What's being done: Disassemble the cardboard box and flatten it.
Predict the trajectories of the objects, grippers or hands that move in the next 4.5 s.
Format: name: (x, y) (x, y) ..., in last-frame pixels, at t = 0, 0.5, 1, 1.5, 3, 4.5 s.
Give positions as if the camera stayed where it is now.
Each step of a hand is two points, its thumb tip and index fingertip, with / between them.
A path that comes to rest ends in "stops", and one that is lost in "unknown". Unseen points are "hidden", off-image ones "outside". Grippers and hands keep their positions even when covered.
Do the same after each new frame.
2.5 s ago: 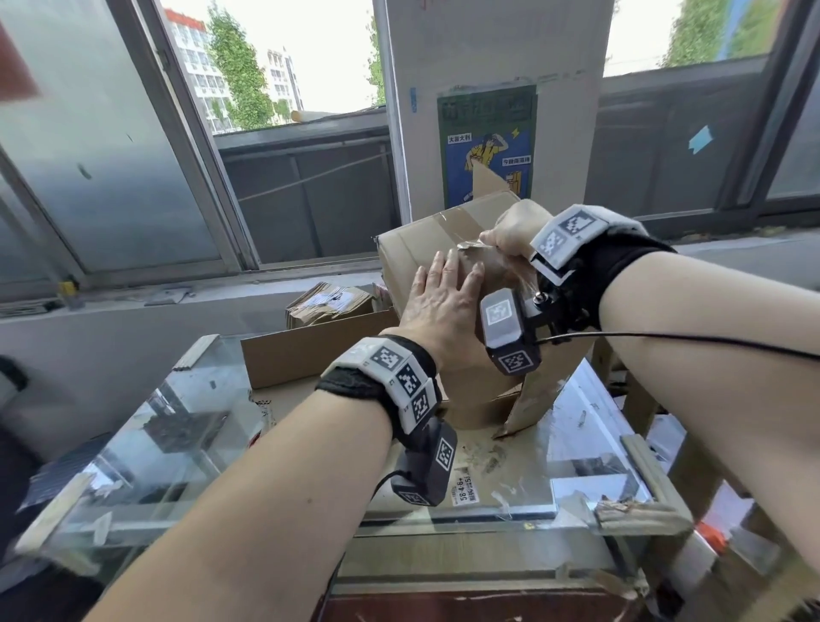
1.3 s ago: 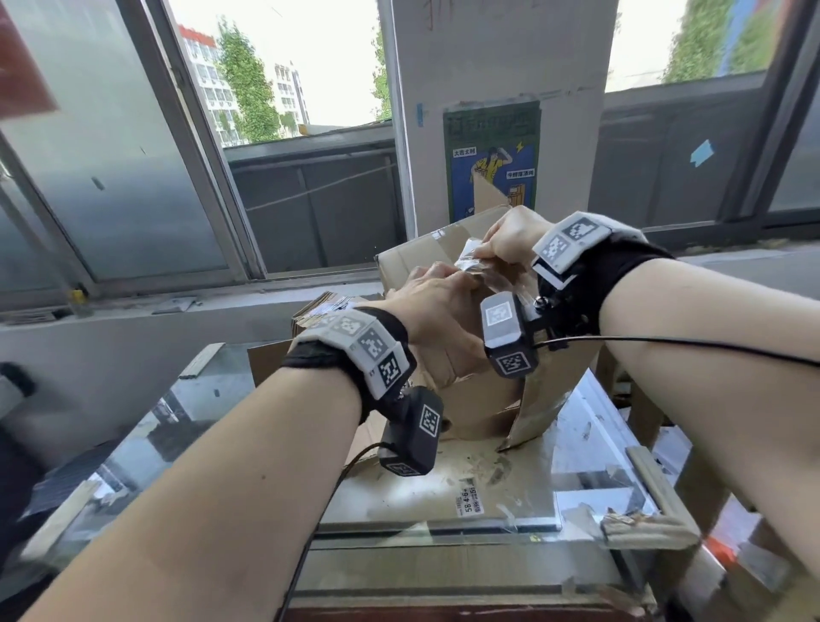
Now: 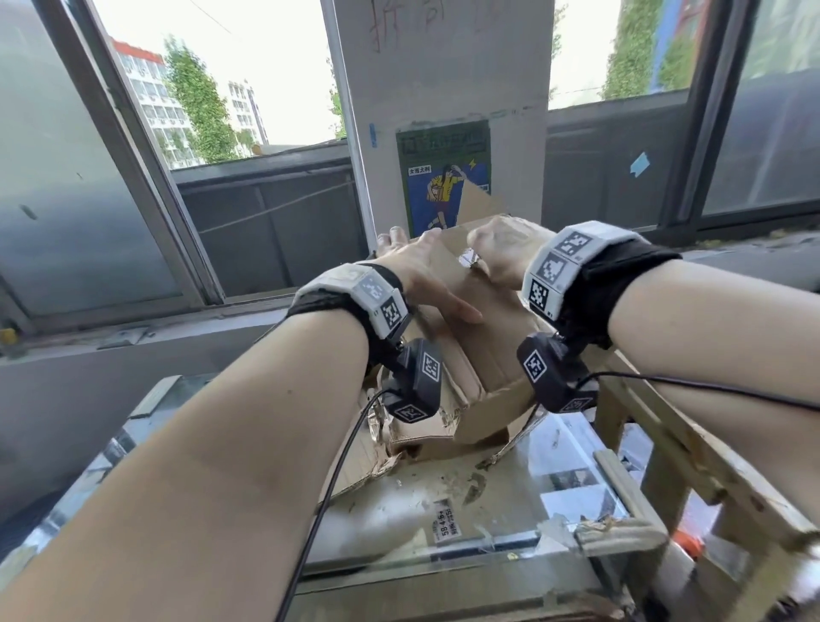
large brown cardboard box with shipping label: (471, 333) (469, 338) (467, 350) (455, 350) (422, 337) (477, 348)
left hand: (482, 322)/(438, 230) (478, 329)/(429, 245) (478, 344)/(430, 239) (466, 348)/(418, 242) (434, 337)/(476, 284) (487, 325)/(462, 250)
right hand: (483, 255)/(485, 255) (495, 244)/(490, 250) (459, 256)/(480, 250) (455, 240)/(462, 249) (525, 270)/(533, 295) (601, 324)/(595, 331)

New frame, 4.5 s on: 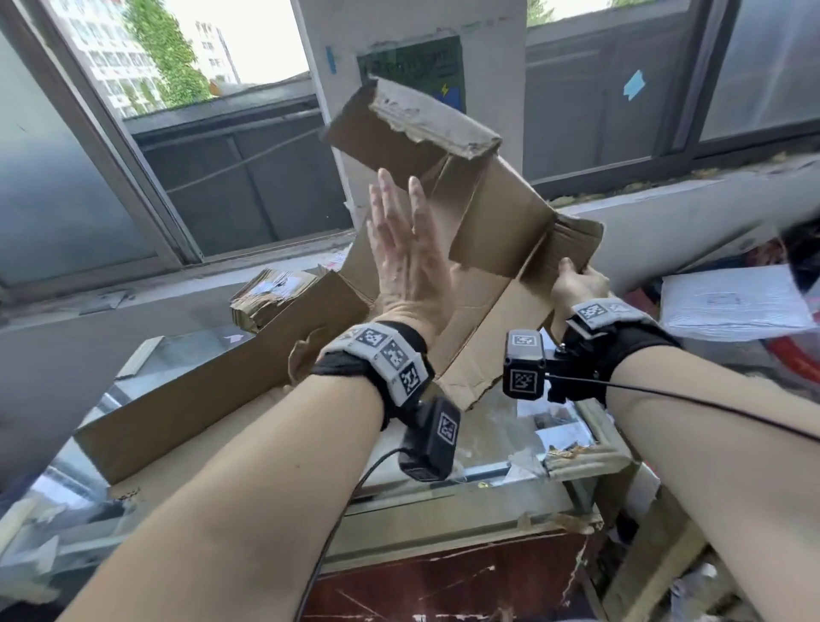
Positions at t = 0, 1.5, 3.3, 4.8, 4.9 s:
large brown cardboard box with shipping label: (442, 289) (462, 302) (396, 369) (508, 282) (505, 279)
left hand: (448, 263)/(415, 181) (582, 403)/(580, 346) (353, 388)/(358, 401) (418, 372)/(406, 310) (420, 369)/(407, 309)
right hand: (570, 258)/(566, 266) (693, 246)/(685, 292) (540, 384)/(555, 370) (556, 346)/(554, 353) (556, 342)/(558, 346)

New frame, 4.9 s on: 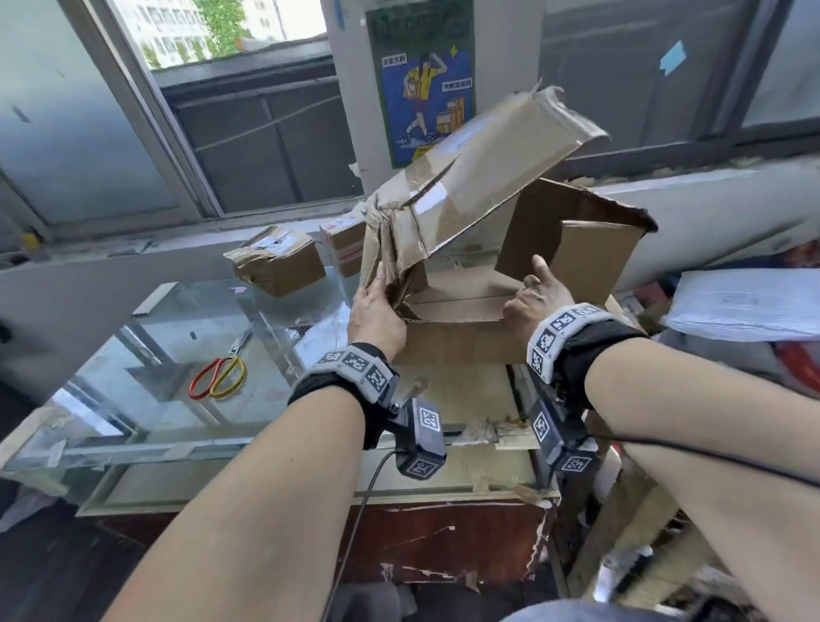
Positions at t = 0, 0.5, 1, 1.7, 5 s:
large brown cardboard box with shipping label: (474, 244) (430, 224) (394, 280) (394, 313) (427, 352)
left hand: (381, 323)/(376, 266) (305, 303)/(313, 241) (276, 353)/(305, 291) (305, 403)/(282, 339) (420, 351)/(399, 293)
right hand: (519, 311)/(523, 318) (534, 293)/(523, 292) (507, 350)/(498, 348) (458, 452)/(437, 398) (505, 467)/(483, 449)

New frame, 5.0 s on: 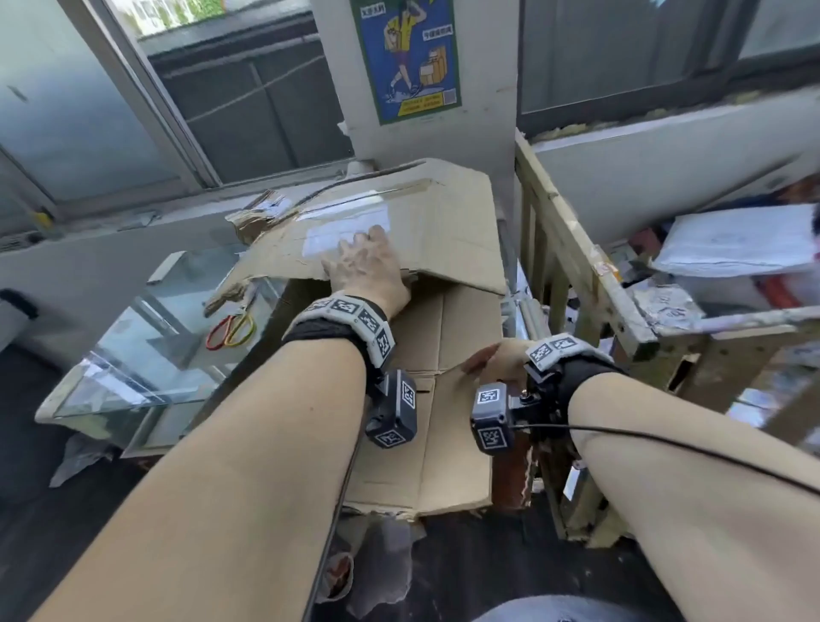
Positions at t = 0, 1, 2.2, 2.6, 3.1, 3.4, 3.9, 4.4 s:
large brown cardboard box with shipping label: (410, 289) (414, 290) (439, 314) (435, 312) (445, 321) (440, 326) (432, 334) (425, 336)
left hand: (402, 286)/(381, 236) (440, 271)/(403, 199) (449, 253)/(415, 196) (460, 196)/(397, 168) (471, 242)/(423, 211) unknown
right hand: (481, 385)/(464, 373) (441, 312)/(454, 325) (474, 234)/(466, 242) (473, 229)/(484, 233) unknown

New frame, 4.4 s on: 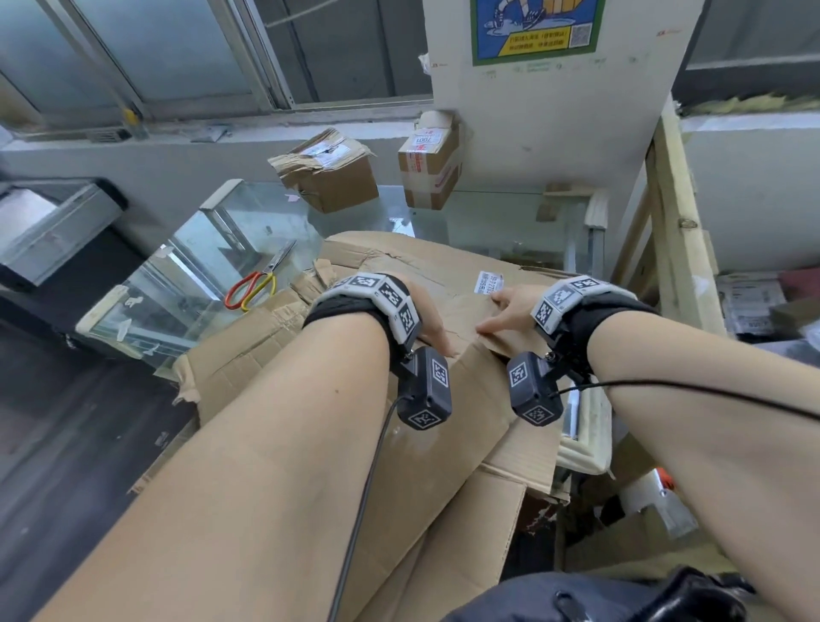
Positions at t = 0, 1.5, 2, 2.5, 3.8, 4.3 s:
large brown cardboard box with shipping label: (442, 378) (370, 393) (379, 374) (405, 339) (406, 381) (418, 367)
left hand: (456, 356)/(430, 335) (238, 426)/(199, 457) (252, 407)/(260, 437) (265, 406)/(286, 420) (253, 361)/(238, 323) (379, 433)/(391, 365)
right hand: (475, 323)/(495, 296) (269, 500)/(310, 382) (326, 407)/(340, 365) (406, 348)/(396, 321) (409, 440)/(404, 427) (406, 471)/(431, 396)

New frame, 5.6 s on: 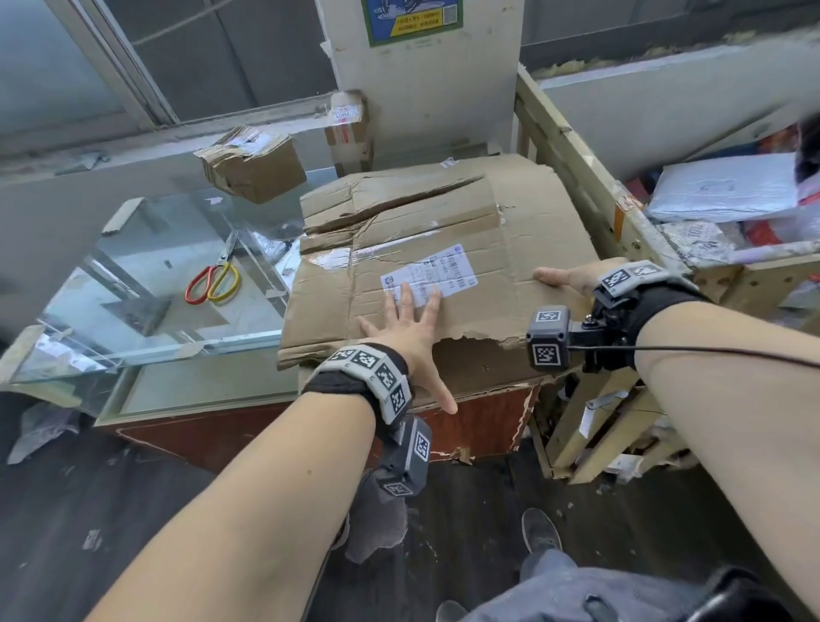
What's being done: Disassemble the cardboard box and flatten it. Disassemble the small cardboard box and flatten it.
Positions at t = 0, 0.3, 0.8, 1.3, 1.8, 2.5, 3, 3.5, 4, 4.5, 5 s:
large brown cardboard box with shipping label: (433, 263) (424, 260) (419, 262) (440, 284) (444, 311) (443, 305) stops
small cardboard box with red-striped tape: (346, 122) (346, 122) (346, 122) (346, 122) (346, 122) (346, 122) (346, 122) (346, 122) (346, 122) (338, 130) (325, 120)
left hand: (452, 409)/(435, 289) (395, 393)/(422, 299) (429, 342)/(411, 290) (400, 286)/(392, 232) (407, 282)/(391, 217) (399, 233)/(376, 182) (384, 221)/(360, 201) (317, 182)/(296, 165) (292, 170)/(283, 158) (283, 197)/(272, 184) (290, 166)/(259, 149)
right hand: (545, 277)/(583, 282) (481, 309)/(520, 310) (472, 295)/(481, 217) (428, 267)/(427, 194) (428, 288)/(426, 222) (431, 284)/(426, 220) (429, 237)/(418, 210) (340, 186)/(355, 152) (307, 143)/(309, 113) (324, 120)/(330, 103) (330, 94)/(338, 78)

